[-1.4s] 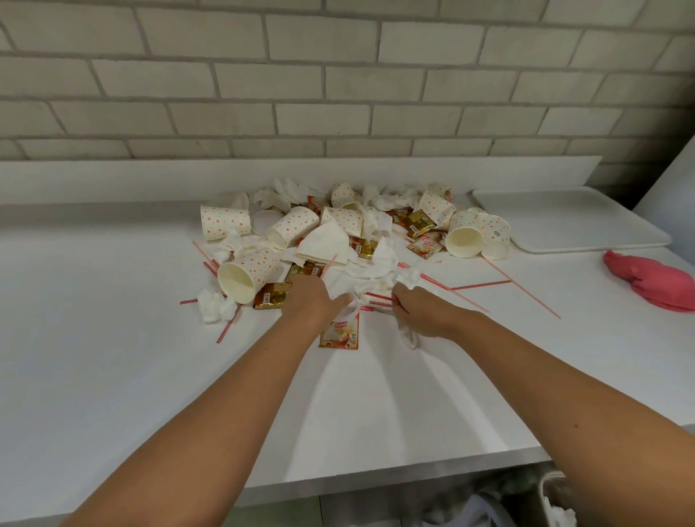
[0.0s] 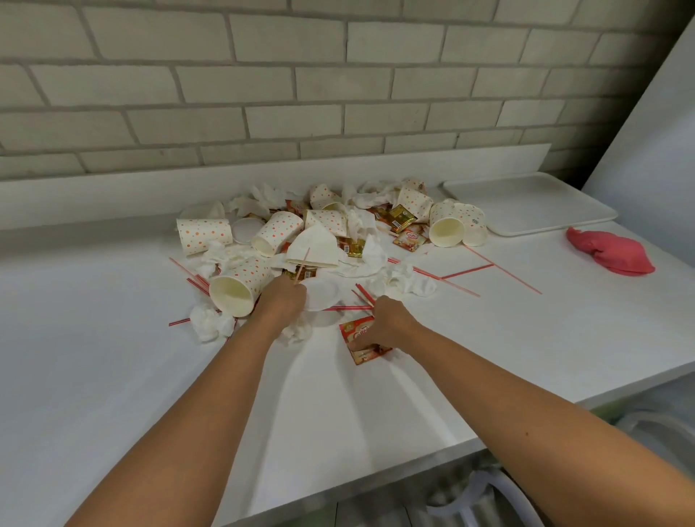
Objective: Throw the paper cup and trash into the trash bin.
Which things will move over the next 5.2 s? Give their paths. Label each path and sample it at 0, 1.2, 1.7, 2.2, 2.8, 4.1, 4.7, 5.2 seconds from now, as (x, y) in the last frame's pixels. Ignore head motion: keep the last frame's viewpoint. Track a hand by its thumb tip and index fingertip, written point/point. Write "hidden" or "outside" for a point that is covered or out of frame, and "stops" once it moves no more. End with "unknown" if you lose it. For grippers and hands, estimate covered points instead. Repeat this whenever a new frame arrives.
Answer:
white plastic lid: (320, 293) (400, 322) (690, 408) (634, 499) (617, 511) hidden hidden hidden
thin pale straw: (301, 267) (384, 264) (677, 339) (606, 451) hidden hidden hidden hidden
orange sachet wrapper: (363, 340) (486, 342) outside (690, 518) hidden hidden hidden hidden
bunch of red straws: (365, 297) (471, 297) outside (675, 473) outside hidden hidden hidden
red straw: (347, 309) (347, 309) (347, 309) (347, 309) hidden (355, 308) (380, 329) (320, 242)
crumpled white tissue: (402, 283) (402, 283) (402, 283) (402, 283) (402, 283) (381, 288) (404, 282) (411, 282)
left hand: (295, 287)/(292, 291) (391, 300)/(381, 302) (672, 382)/(652, 368) (609, 486)/(595, 475) (637, 479)/(623, 476) (343, 306)/(342, 297) (362, 321)/(362, 321) (303, 260)/(309, 242)
right hand: (345, 345)/(368, 316) (467, 338)/(468, 317) (685, 442)/(674, 429) (666, 496)/(681, 509) (660, 473)/(667, 486) (389, 301)/(382, 272) (387, 285)/(406, 289) (388, 251)/(377, 232)

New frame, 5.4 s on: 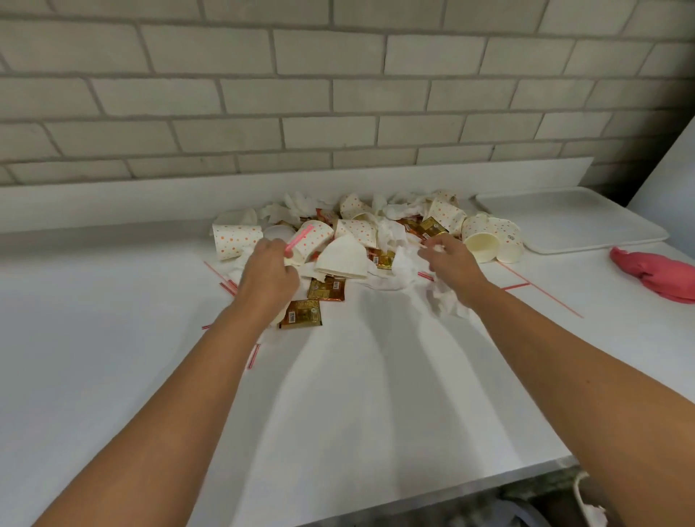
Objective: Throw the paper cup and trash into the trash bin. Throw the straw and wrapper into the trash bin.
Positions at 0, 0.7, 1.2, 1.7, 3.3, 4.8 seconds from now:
red straw: (298, 240) (282, 232) (425, 257) outside outside hidden
crumpled white tissue: (447, 299) (451, 311) (534, 325) outside outside hidden
polka-dot paper cup: (277, 288) (291, 267) (448, 283) (688, 406) outside outside
left hand: (284, 259)/(287, 245) (274, 244)/(268, 239) (433, 256)/(430, 266) outside/(694, 378) outside (281, 309)/(288, 302)
right hand: (422, 250)/(422, 243) (455, 298)/(456, 304) (537, 305)/(529, 310) outside outside (351, 327)/(342, 323)

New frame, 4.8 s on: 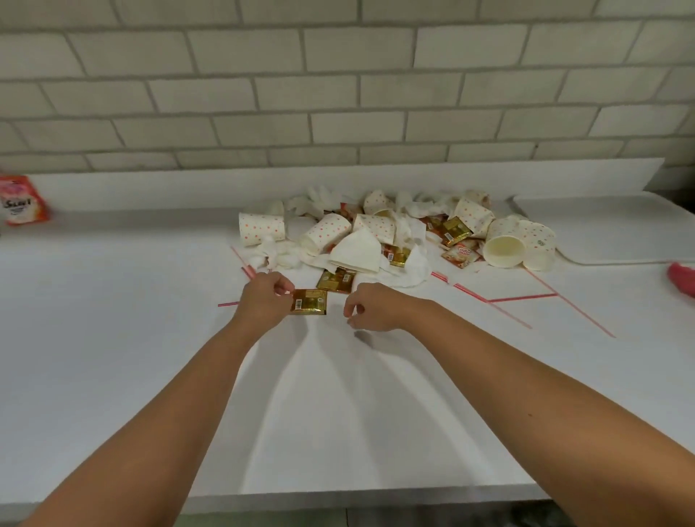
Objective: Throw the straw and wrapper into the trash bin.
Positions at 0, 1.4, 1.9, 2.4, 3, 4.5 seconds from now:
red straw: (241, 260) (264, 216) (251, 225) (255, 218) (440, 260) outside
bunch of red straws: (249, 273) (247, 282) (243, 279) (279, 249) (466, 279) outside
left hand: (285, 294)/(293, 288) (253, 224)/(257, 230) (239, 230)/(249, 238) (243, 226)/(257, 234) (457, 233)/(464, 242) outside
right hand: (349, 319)/(343, 314) (263, 278)/(270, 279) (265, 283)/(268, 284) (302, 255)/(298, 256) (489, 290)/(485, 298) outside

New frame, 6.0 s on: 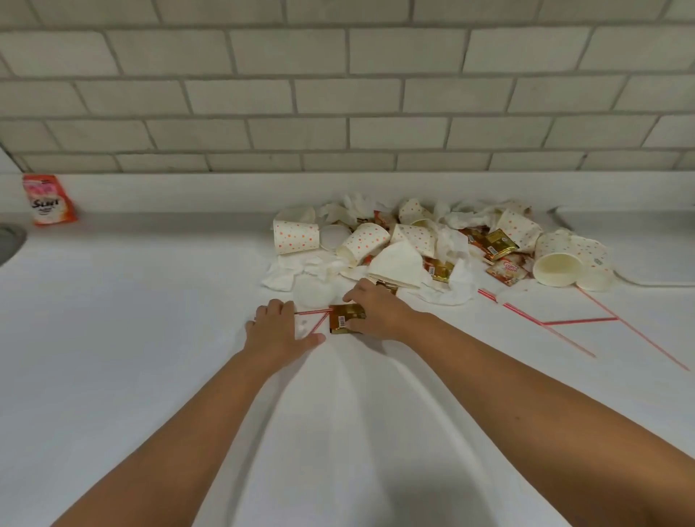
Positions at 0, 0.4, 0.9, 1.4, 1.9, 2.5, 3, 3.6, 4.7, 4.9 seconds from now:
pair of red straws: (315, 325) (320, 319) (330, 313) (327, 302) (349, 302) (576, 355) outside outside stops
gold sachet wrapper: (346, 318) (354, 333) (380, 306) (387, 318) (399, 327) (612, 397) outside outside stops
gold sachet wrapper: (386, 288) (386, 288) (397, 305) (407, 322) (422, 344) outside outside hidden hidden hidden
left hand: (321, 332)/(291, 305) (303, 323)/(300, 330) (307, 318)/(307, 311) (312, 314)/(313, 311) (344, 317)/(340, 321) (602, 368)/(592, 378) outside outside outside (680, 410)/(674, 403)
right hand: (344, 320)/(342, 297) (342, 344)/(355, 318) (375, 313)/(379, 292) (383, 331)/(375, 298) (397, 341)/(403, 318) (647, 402)/(645, 396) outside outside outside (685, 418)/(680, 423)

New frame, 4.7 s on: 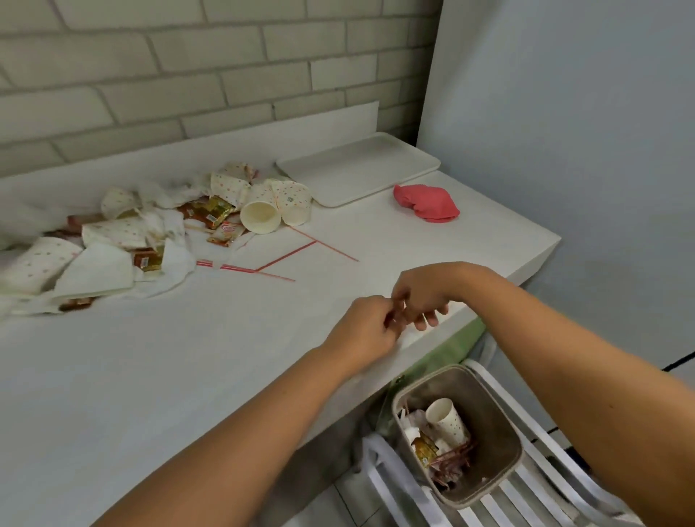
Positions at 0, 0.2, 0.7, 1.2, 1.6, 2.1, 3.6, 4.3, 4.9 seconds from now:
crushed polka-dot paper cup: (39, 265) (39, 265) (39, 265) (39, 265) (45, 254) (63, 255) (407, 256) (461, 403) (439, 458)
flattened white paper cup: (96, 272) (96, 272) (96, 272) (96, 272) (89, 280) (82, 285) (449, 305) (524, 412) (462, 464)
left hand: (402, 316)/(397, 321) (323, 300)/(326, 296) (122, 315)/(120, 302) (21, 309)/(17, 290) (27, 263)/(10, 240) (53, 276)/(32, 246) (407, 272)/(394, 266) (471, 402)/(457, 414) (429, 387)/(440, 397)
right hand: (404, 317)/(404, 326) (326, 304)/(332, 309) (152, 309)/(150, 297) (101, 303)/(71, 245) (103, 298)/(73, 246) (95, 306)/(69, 250) (441, 311)/(426, 293) (513, 409)/(507, 409) (474, 389)/(478, 393)

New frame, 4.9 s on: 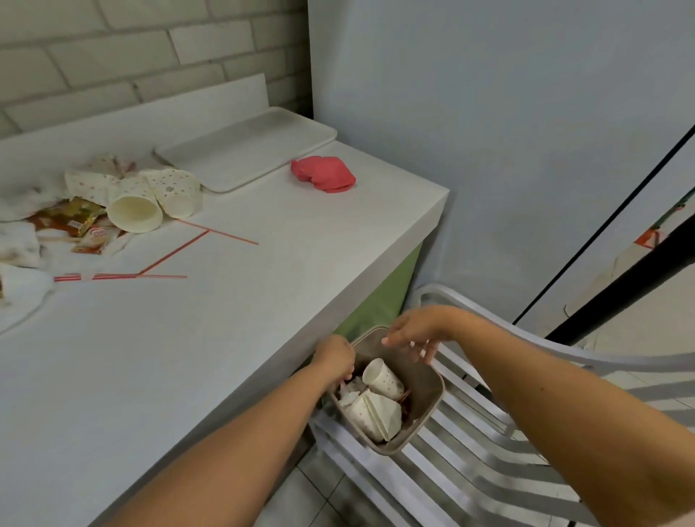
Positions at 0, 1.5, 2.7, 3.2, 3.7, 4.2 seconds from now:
left hand: (345, 352)/(356, 359) outside outside outside outside outside
right hand: (382, 344)/(389, 347) outside/(18, 310) outside outside outside outside

